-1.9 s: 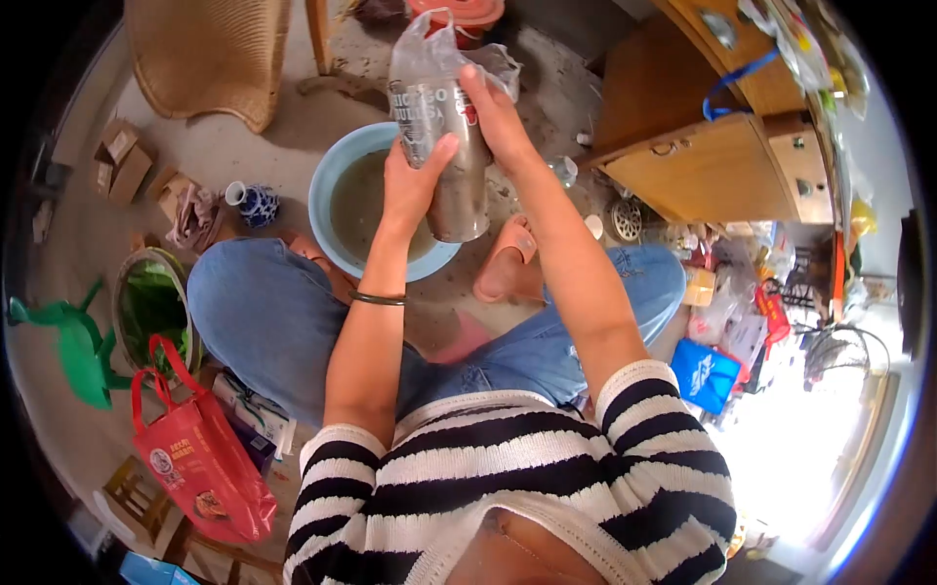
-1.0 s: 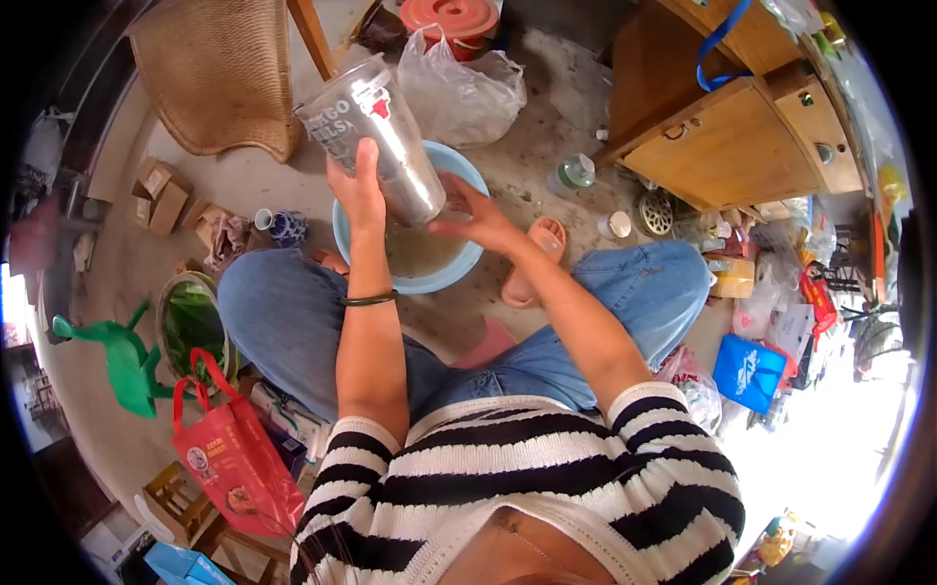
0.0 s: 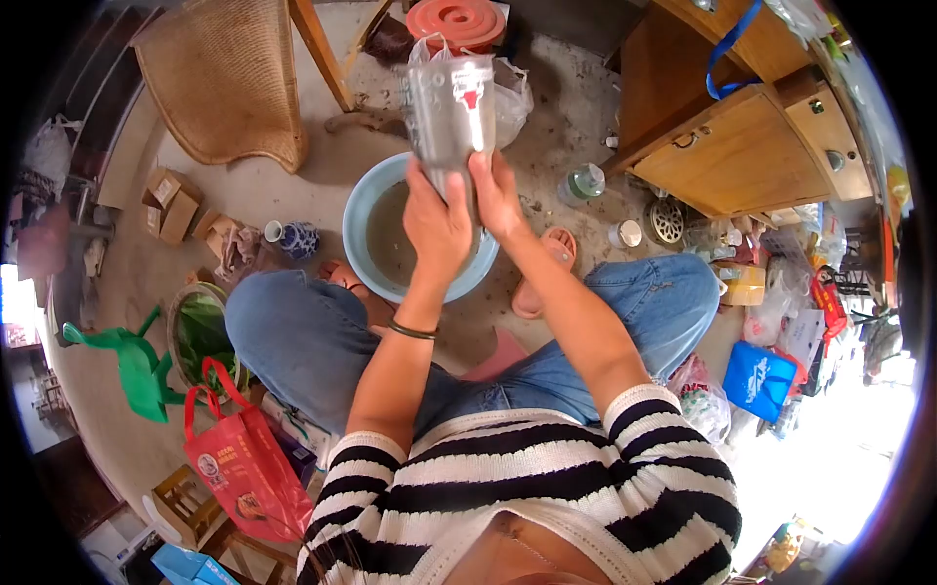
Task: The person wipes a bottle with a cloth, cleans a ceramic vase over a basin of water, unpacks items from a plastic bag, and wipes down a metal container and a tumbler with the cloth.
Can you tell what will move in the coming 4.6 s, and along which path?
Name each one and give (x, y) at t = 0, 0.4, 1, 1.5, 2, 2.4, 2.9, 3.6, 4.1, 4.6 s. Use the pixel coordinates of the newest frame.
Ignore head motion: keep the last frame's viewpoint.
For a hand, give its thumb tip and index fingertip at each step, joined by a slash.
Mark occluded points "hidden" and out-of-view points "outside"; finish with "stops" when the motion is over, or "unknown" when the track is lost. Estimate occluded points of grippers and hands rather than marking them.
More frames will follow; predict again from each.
steel Chicago Bulls tumbler: (452, 124) (457, 83) (364, 161) (347, 167) (331, 179) (337, 177) (352, 178) (386, 161) (420, 169) (406, 152)
left hand: (455, 175)/(414, 153) (439, 194)/(435, 182) (379, 172)/(377, 168) (354, 166)/(346, 161) (312, 186)/(334, 161) (320, 184)/(338, 173) (337, 191)/(358, 187) (380, 168)/(383, 167) (429, 181)/(408, 161) (396, 171)/(406, 145)
right hand: (467, 154)/(472, 144) (482, 92)/(470, 93) (441, 165)/(434, 171) (420, 213)/(423, 216) (479, 160)/(471, 172) (499, 39)/(495, 40) (502, 41)/(499, 39) (428, 81)/(439, 63) (428, 95)/(414, 115) (454, 214)/(418, 203)

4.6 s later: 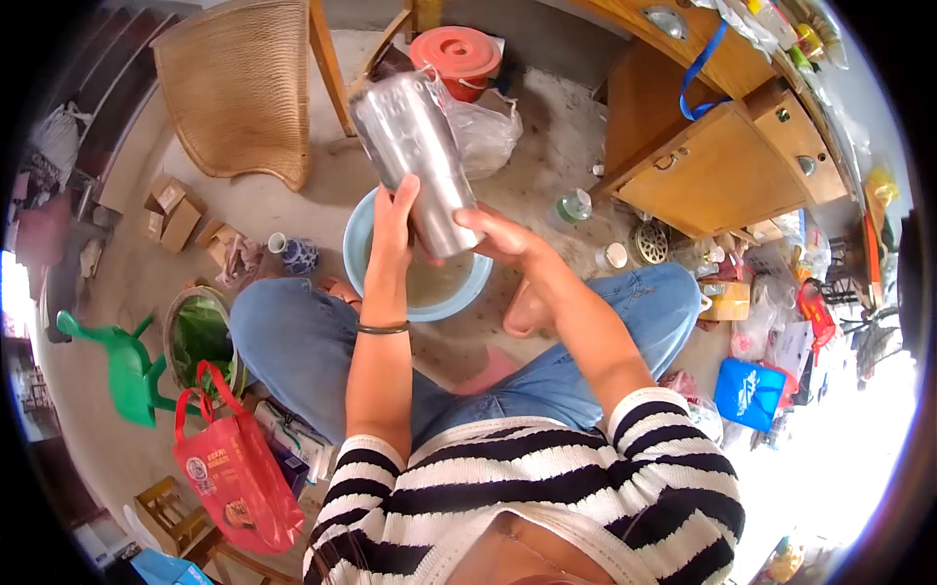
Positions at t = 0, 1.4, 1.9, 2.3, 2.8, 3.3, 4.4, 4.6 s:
steel Chicago Bulls tumbler: (417, 164) (369, 195) (373, 189) (403, 207) (389, 212) (402, 218) (471, 229) (480, 233)
pink cloth: (242, 260) (242, 260) (242, 260) (242, 260) (242, 260) (243, 200) (405, 183) (428, 187)
left hand: (409, 178)/(415, 160) (339, 188)/(353, 178) (330, 190)/(351, 175) (358, 196)/(374, 190) (375, 213)/(378, 204) (367, 192)/(377, 201) (445, 192)/(421, 168) (453, 193)/(422, 160)
right hand: (459, 216)/(424, 212) (424, 249)/(426, 202) (414, 238)/(426, 196) (411, 237)/(426, 201) (235, 277)/(209, 256) (236, 149)/(222, 150) (454, 127)/(454, 134) (460, 156)/(460, 141)

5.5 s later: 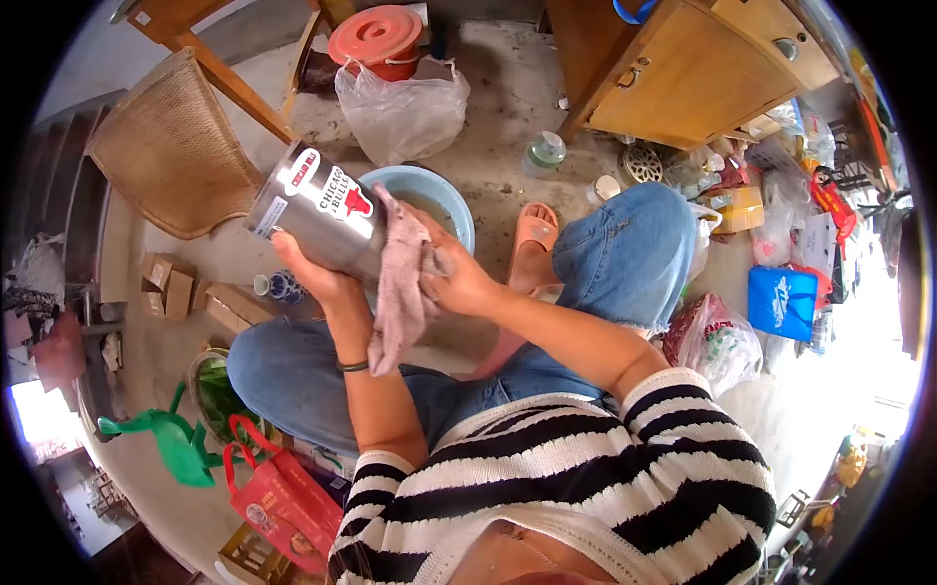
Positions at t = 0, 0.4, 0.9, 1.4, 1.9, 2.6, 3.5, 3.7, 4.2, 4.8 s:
steel Chicago Bulls tumbler: (331, 216) (335, 208) (350, 199) (312, 217) (324, 188) (306, 220) (336, 124) (338, 127) (339, 186) (332, 186)
pink cloth: (401, 281) (426, 264) (391, 211) (402, 256) (415, 235) (395, 241) (409, 213) (413, 200) (385, 213) (374, 222)
left hand: (263, 241)/(289, 190) (276, 228)/(298, 184) (362, 228)/(347, 200) (257, 248)/(275, 197) (286, 232)/(285, 190) (260, 256)/(279, 201) (342, 220)/(383, 189) (318, 215)/(296, 194) (346, 212)/(333, 197) (340, 207)/(319, 189)
right hand: (406, 268)/(397, 203) (412, 243)/(404, 199) (372, 183)/(367, 119) (400, 248)/(407, 210) (397, 217)/(393, 167) (366, 226)/(364, 193) (381, 209)/(391, 131) (411, 206)/(404, 122) (390, 211)/(369, 129) (388, 208)/(368, 130)

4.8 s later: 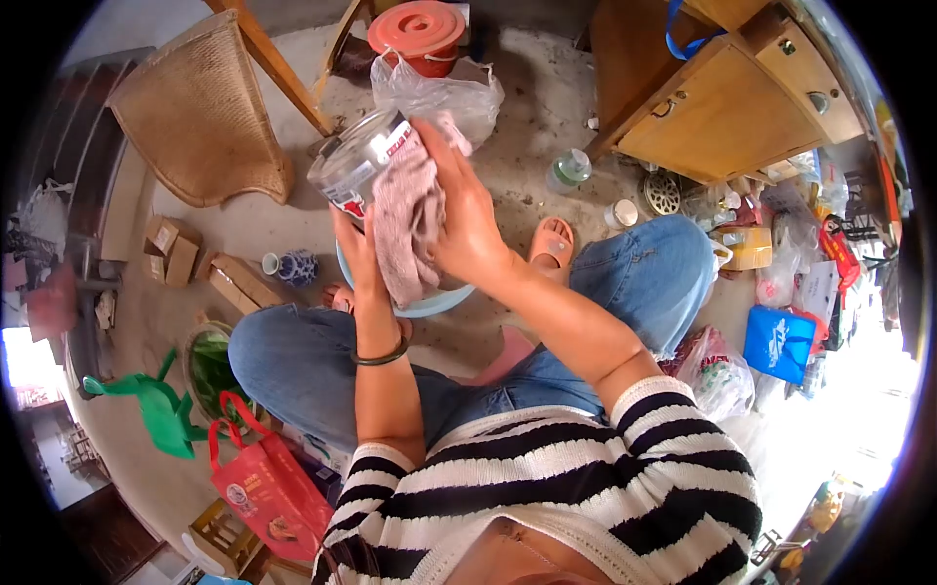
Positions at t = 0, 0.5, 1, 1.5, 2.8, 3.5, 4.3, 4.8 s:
steel Chicago Bulls tumbler: (369, 173) (336, 195) (345, 196) (319, 208) (328, 181) (418, 181) (442, 232) (457, 231)
pink cloth: (408, 216) (394, 249) (435, 241) (480, 255) (454, 248) (568, 131) (472, 205) (507, 235)
left hand: (376, 196)/(354, 174) (306, 208)/(346, 174) (298, 216)/(319, 169) (251, 238)/(273, 182) (315, 207)/(332, 169) (445, 240)/(356, 179) (491, 252)/(428, 184) (486, 266)/(432, 192)
right hand: (431, 205)/(424, 122) (406, 250)/(399, 168) (452, 188)/(446, 191) (437, 258)/(456, 210) (418, 226)/(429, 183) (570, 121)/(567, 91) (472, 200)/(450, 154) (533, 251)/(503, 202)

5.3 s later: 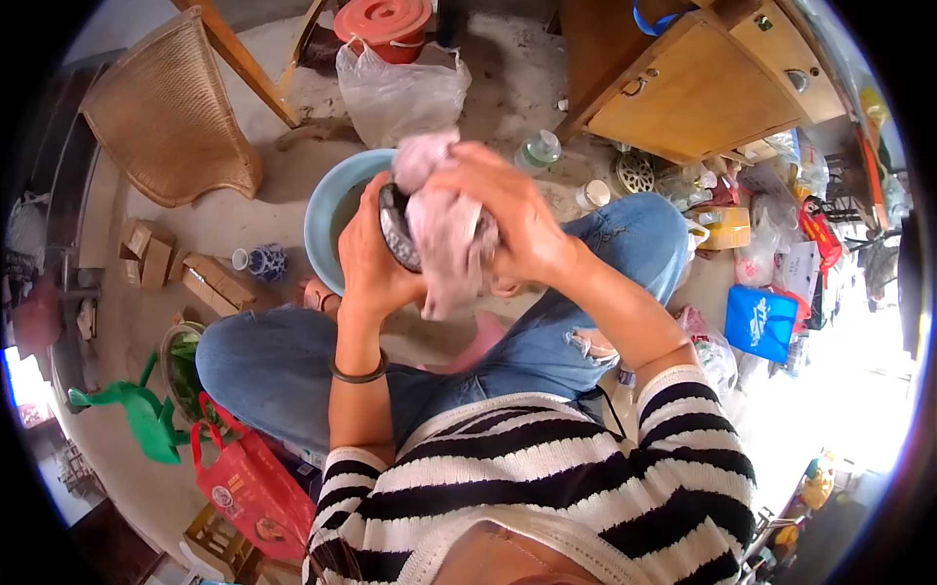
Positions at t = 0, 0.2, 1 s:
steel Chicago Bulls tumbler: (407, 222) (391, 226) (406, 199)
pink cloth: (447, 227) (430, 233) (445, 266)
left hand: (452, 248)/(393, 172) (441, 245)/(374, 174) (426, 222)/(355, 170)
right hand: (472, 243)/(437, 196) (457, 229)/(417, 185) (457, 297)/(433, 240)

